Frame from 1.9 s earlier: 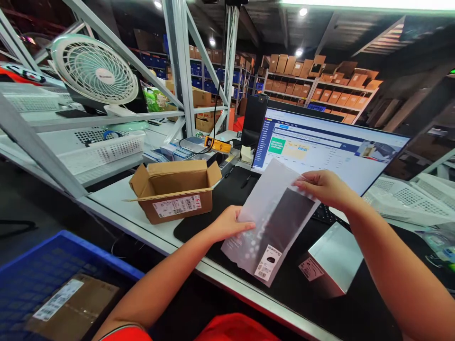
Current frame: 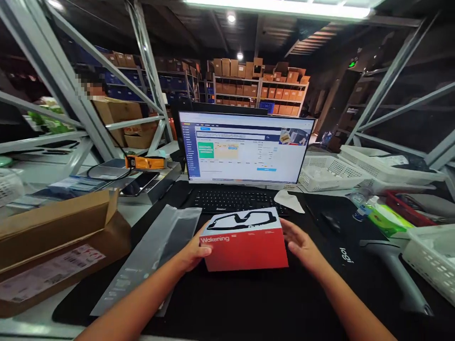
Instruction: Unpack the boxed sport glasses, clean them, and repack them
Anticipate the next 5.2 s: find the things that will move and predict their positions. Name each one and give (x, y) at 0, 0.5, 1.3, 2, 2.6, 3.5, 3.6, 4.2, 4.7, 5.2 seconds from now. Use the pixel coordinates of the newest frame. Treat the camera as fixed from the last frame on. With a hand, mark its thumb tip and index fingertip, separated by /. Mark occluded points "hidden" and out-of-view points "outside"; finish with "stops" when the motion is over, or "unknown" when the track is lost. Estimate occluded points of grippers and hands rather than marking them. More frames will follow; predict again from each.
silver and red printed box sleeve: (243, 240) (244, 237) (251, 237) (246, 239) (243, 240) (220, 247) (219, 248) (202, 250) (172, 245) (193, 229)
silver and red inner box tray: hidden hidden hidden (287, 235) (289, 238) (279, 241) (279, 243) (273, 243) (277, 245) (277, 242)
left hand: (210, 249)/(224, 224) (211, 251)/(220, 220) (226, 263)/(224, 225) (214, 263)/(216, 226) (213, 263)/(218, 230) (187, 272)/(195, 232) (186, 271)/(194, 232) (173, 280)/(178, 236) (146, 267)/(147, 230) (181, 231)/(184, 191)
right hand: (291, 240)/(279, 218) (284, 239)/(283, 244) (279, 231)/(286, 245) (282, 231)/(292, 245) (293, 237)/(303, 251) (292, 237)/(298, 249) (293, 237)/(298, 249) (293, 239)/(300, 251) (298, 236)/(297, 244) (315, 254)/(300, 217)

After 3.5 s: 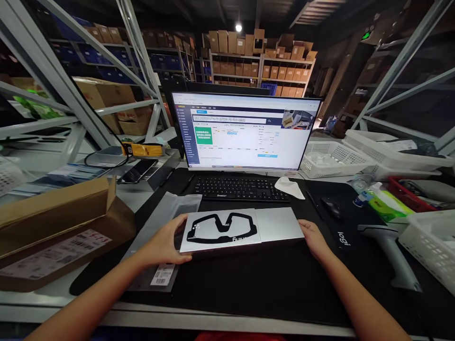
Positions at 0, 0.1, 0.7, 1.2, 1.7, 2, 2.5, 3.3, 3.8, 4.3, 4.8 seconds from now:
silver and red printed box sleeve: (220, 232) (219, 234) (203, 235) (174, 230) (192, 215) (198, 216) (200, 220) (191, 213) (189, 203) (186, 206) (183, 210)
silver and red inner box tray: (279, 226) (278, 228) (272, 228) (277, 230) (277, 227) (277, 229) (277, 228) (265, 262) (255, 289) (241, 286) (241, 286)
white paper cards: hidden hidden hidden hidden hidden hidden hidden (269, 258) (269, 258) (269, 258) (276, 251)
left hand: (189, 255)/(195, 219) (188, 255)/(194, 219) (176, 262)/(179, 222) (149, 252)/(148, 217) (180, 218)/(181, 178) (196, 216)/(196, 177) (196, 226)/(195, 188) (190, 227)/(180, 195) (196, 212)/(172, 183) (206, 214)/(166, 191) (207, 328)/(204, 272)
right hand: (292, 222)/(296, 234) (292, 222)/(296, 234) (292, 224)/(298, 235) (297, 221)/(295, 229) (313, 238)/(300, 204) (291, 247)/(291, 209) (292, 245)/(297, 211) unknown

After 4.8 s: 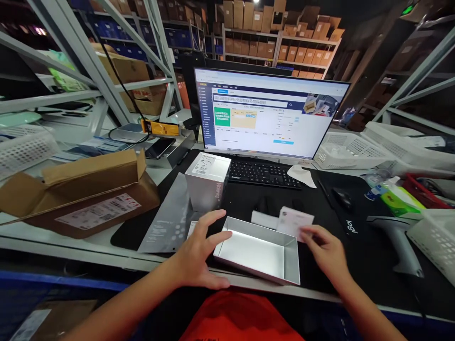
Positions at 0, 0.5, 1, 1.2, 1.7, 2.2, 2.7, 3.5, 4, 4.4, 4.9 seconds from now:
silver and red inner box tray: (257, 251) (256, 252) (264, 256) (264, 258) (274, 209) (263, 187) (271, 187) stops
white paper cards: (293, 224) (264, 257) (265, 256) (265, 256) (267, 211) hidden hidden hidden hidden hidden hidden
black zippered glasses case: (276, 207) (276, 207) (276, 207) (280, 211) (344, 186) (307, 208) (267, 216) (269, 226) (267, 221) (273, 217) (260, 209)
left hand: (229, 277)/(229, 232) (242, 266)/(230, 239) (236, 273)/(229, 276) (233, 275)/(229, 278) (259, 225)/(248, 226) (259, 206)/(261, 193) (279, 241)/(275, 210) (258, 229)/(270, 210) (261, 218)/(262, 204) (279, 238)/(265, 201) (270, 228)/(257, 200)
right hand: (303, 233)/(302, 231) (288, 248)/(278, 246) (307, 232)/(303, 202) (292, 226)/(290, 196) (325, 201)/(367, 184) (305, 218)/(331, 216) (282, 239)/(272, 248) (269, 259)/(269, 261) (282, 250)/(282, 272) (292, 216)/(301, 242) (275, 201)/(271, 214)

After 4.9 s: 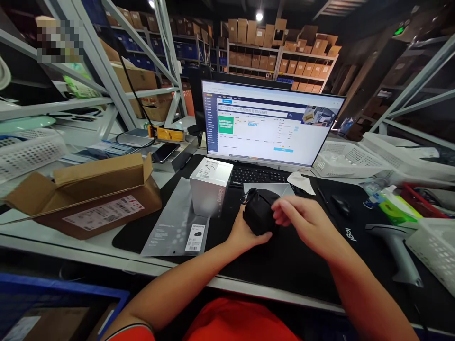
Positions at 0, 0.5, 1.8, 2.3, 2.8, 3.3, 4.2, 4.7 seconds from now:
black zippered glasses case: (261, 212) (266, 223) (257, 244) stops
gray pouch with blue drawstring: hidden (270, 215) (279, 191) (261, 215) (244, 218) (245, 214) (241, 213) (245, 214)
left hand: (270, 232)/(258, 204) (268, 248)/(270, 221) (262, 275)/(265, 267) (255, 215)/(255, 195) (238, 222)/(245, 217) (238, 224)/(248, 219) (241, 222)/(248, 224) (237, 227)/(239, 237)
right hand: (276, 205)/(271, 218) (273, 233)/(279, 203) (287, 202)/(281, 181) (266, 221)/(254, 210) (253, 223)/(244, 218) (262, 215)/(256, 210) (265, 214)/(252, 214) (283, 207)/(283, 214)

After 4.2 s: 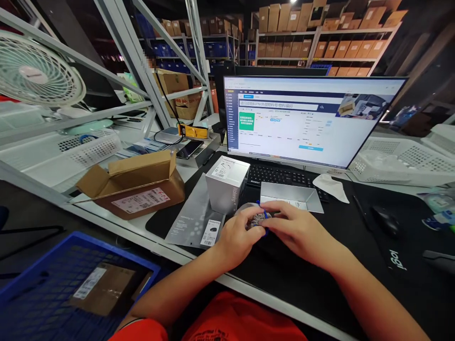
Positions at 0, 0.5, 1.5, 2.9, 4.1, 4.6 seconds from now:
gray pouch with blue drawstring: (254, 218) (258, 219) (250, 230) (249, 227) (273, 217) (242, 218)
left hand: (254, 227)/(261, 230) (249, 231)/(251, 242) (248, 238)/(253, 240) (239, 241)/(245, 242) (241, 228)/(242, 216) (209, 234)/(211, 233)
right hand: (280, 223)/(265, 220) (302, 219)/(301, 227) (264, 235)/(258, 235) (268, 232)/(255, 226) (292, 210)/(294, 212) (316, 192)/(315, 190)

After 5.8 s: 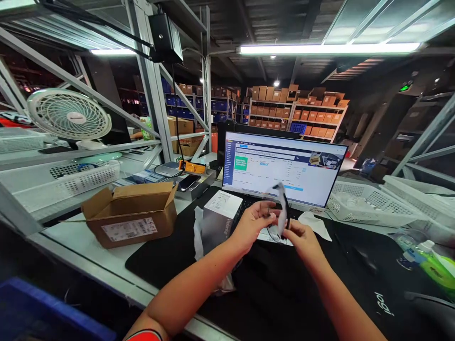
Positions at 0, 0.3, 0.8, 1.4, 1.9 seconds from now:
black sport glasses with clear lens: (277, 210) (292, 221) (285, 225) (270, 195) (263, 195)
white protective lens wrap: (282, 210) (294, 217) (287, 224) (310, 217) (265, 270)
left hand: (280, 215)/(276, 206) (289, 231)/(286, 217) (278, 232)/(286, 217) (256, 209)/(257, 197) (256, 208)/(258, 197)
right hand: (281, 226)/(281, 232) (295, 219)/(295, 214) (300, 224)/(300, 207) (315, 228)/(318, 236) (274, 278)/(271, 285)

